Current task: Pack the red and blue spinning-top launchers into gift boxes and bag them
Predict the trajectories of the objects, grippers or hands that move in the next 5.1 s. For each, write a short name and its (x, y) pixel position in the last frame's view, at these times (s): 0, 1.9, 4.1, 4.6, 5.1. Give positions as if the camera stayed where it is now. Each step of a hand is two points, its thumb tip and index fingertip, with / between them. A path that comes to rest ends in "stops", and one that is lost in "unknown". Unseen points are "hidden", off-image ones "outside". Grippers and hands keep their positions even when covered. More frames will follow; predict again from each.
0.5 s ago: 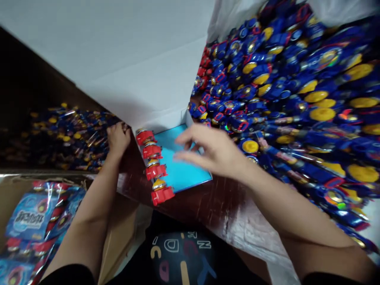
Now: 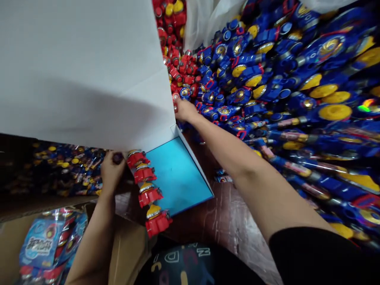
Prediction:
red spinning-top launcher: (176, 103) (222, 223) (204, 217) stops
candy tube with yellow cap: (118, 158) (200, 206) hidden hidden hidden
candy tube with yellow cap: hidden hidden (110, 184) (100, 180) (160, 224)
left hand: (123, 159)/(118, 155) (167, 224)/(175, 212) (106, 182)/(102, 172) (107, 185)/(101, 174) (172, 239)/(176, 218)
right hand: (173, 115)/(174, 102) (214, 212)/(211, 213) (181, 117)/(169, 107) (217, 155)/(212, 145) unknown

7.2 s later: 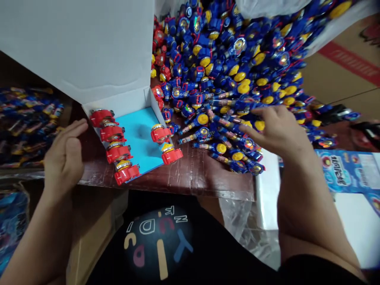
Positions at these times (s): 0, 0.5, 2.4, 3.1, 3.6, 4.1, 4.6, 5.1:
blue spinning-top launcher: hidden (190, 104) (125, 111) stops
blue spinning-top launcher: hidden hidden (150, 104) (128, 129) (134, 127) stops
blue spinning-top launcher: hidden hidden hidden hidden hidden hidden (132, 144) (142, 145)
left hand: (81, 138)/(90, 122) (108, 131)/(110, 114) (122, 127)/(117, 99) (107, 117)/(117, 102) (139, 129)/(141, 125) (121, 144)/(123, 123) (116, 142)/(121, 122) (141, 152)/(147, 147)
right hand: (232, 126)/(240, 109) (173, 118)/(166, 86) (141, 123)/(136, 86) (126, 130)/(122, 122) (227, 98)/(229, 73) unknown

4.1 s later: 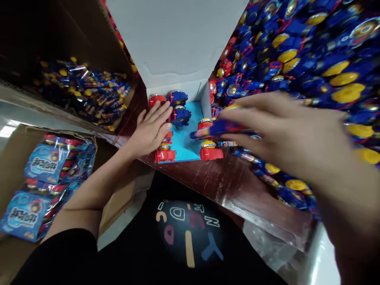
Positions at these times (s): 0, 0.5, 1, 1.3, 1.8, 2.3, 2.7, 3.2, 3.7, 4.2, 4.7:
blue spinning-top launcher: hidden (176, 128) (184, 133) stops
blue spinning-top launcher: hidden hidden hidden (342, 179) (192, 164) (232, 169) (191, 169) (189, 156) (184, 154) stops
blue spinning-top launcher: hidden hidden hidden hidden hidden hidden hidden hidden (258, 141) (257, 126) (218, 88)
left hand: (170, 125)/(175, 107) (166, 122)/(174, 105) (183, 138)/(191, 134) (182, 139)/(192, 131) (174, 152)/(181, 138) (187, 165)/(200, 152) (170, 158)/(177, 141) (187, 172)/(193, 152) (186, 161)/(200, 160) (246, 128)/(245, 109) (184, 91)/(188, 79)

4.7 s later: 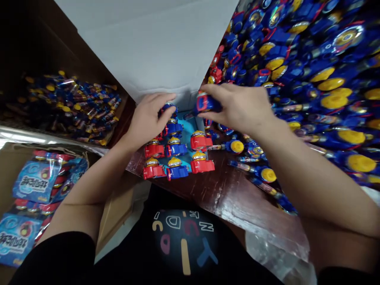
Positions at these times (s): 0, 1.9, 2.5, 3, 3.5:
blue spinning-top launcher: (208, 104) (187, 109) stops
blue spinning-top launcher: hidden (221, 117) (192, 123) (192, 127) (192, 127)
left hand: (174, 107)/(177, 94) (210, 176)/(208, 148) (203, 174)/(208, 158) unknown
right hand: (201, 112)/(204, 86) (230, 130)/(226, 97) (208, 123)/(193, 124) (225, 133)/(210, 109) (312, 38)/(252, 29)

